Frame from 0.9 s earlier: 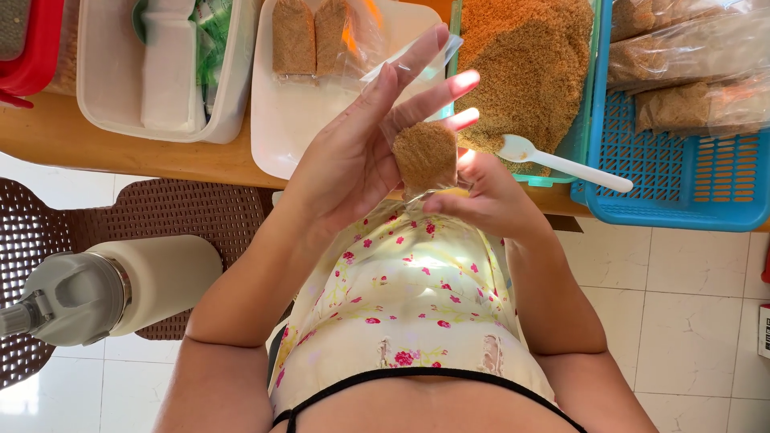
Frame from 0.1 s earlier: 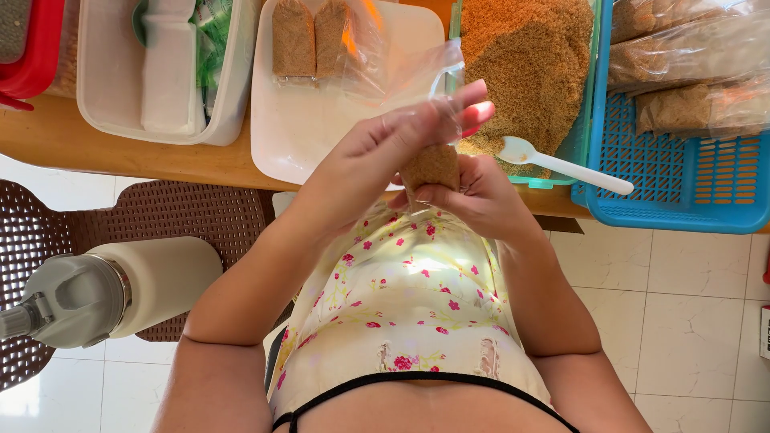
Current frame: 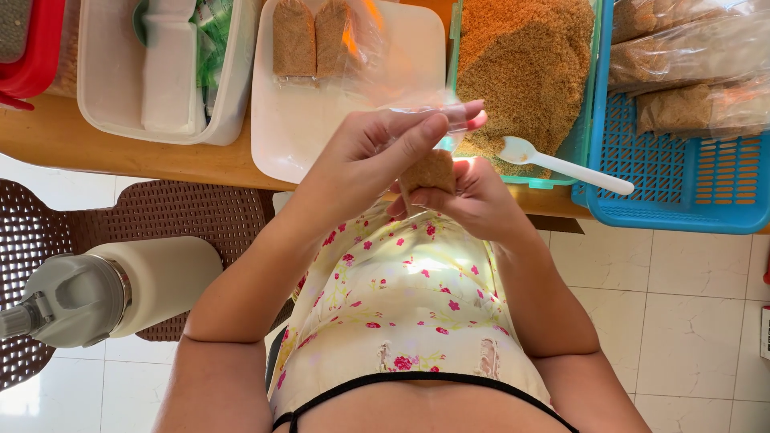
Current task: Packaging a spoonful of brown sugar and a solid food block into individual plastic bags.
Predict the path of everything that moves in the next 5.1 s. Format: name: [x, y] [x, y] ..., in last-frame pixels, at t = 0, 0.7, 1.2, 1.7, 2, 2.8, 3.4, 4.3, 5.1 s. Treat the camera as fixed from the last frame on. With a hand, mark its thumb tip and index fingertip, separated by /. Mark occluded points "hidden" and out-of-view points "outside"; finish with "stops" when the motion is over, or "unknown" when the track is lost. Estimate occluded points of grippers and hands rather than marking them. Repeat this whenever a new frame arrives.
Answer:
small clear plastic bag of brown sugar: [426, 148] [445, 136] [423, 141] [428, 142] [425, 142] [425, 138] [414, 137] [431, 139] [422, 134]
left hand: [440, 122]/[481, 115] [456, 155]/[470, 128] [436, 102]/[485, 91] [440, 94]/[495, 87] [430, 91]/[483, 81] [428, 116]/[468, 100] [414, 96]/[469, 93] [434, 95]/[484, 66] [411, 89]/[470, 70]
right hand: [414, 198]/[403, 196] [415, 174]/[426, 191] [403, 188]/[388, 193] [421, 181]/[400, 185] [440, 163]/[436, 180] [410, 190]/[408, 198] [403, 188]/[394, 191] [415, 188]/[396, 176] [432, 174]/[416, 174]

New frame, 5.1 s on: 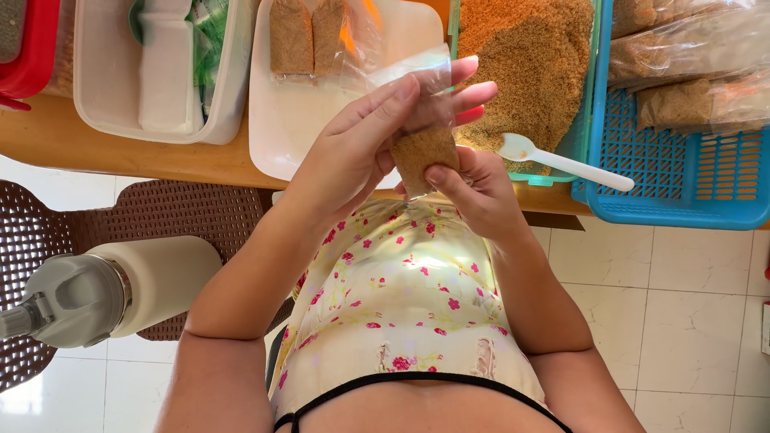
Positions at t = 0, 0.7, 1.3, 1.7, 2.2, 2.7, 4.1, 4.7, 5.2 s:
small clear plastic bag of brown sugar: [421, 132] [427, 134] [430, 135] [428, 134] [416, 128] [410, 125] [443, 125] [419, 141] [442, 137]
left hand: [409, 87]/[469, 67] [425, 97]/[481, 72] [427, 94]/[481, 71] [425, 95]/[480, 72] [402, 84]/[463, 64] [394, 78]/[456, 51] [450, 135]/[454, 162] [423, 96]/[462, 72] [439, 118]/[493, 97]
right hand: [431, 173]/[415, 172] [447, 158]/[405, 174] [447, 163]/[418, 145] [412, 169]/[406, 158] [412, 184]/[396, 182] [425, 179]/[389, 169] [436, 159]/[413, 169] [419, 188]/[406, 174] [415, 166]/[410, 144]

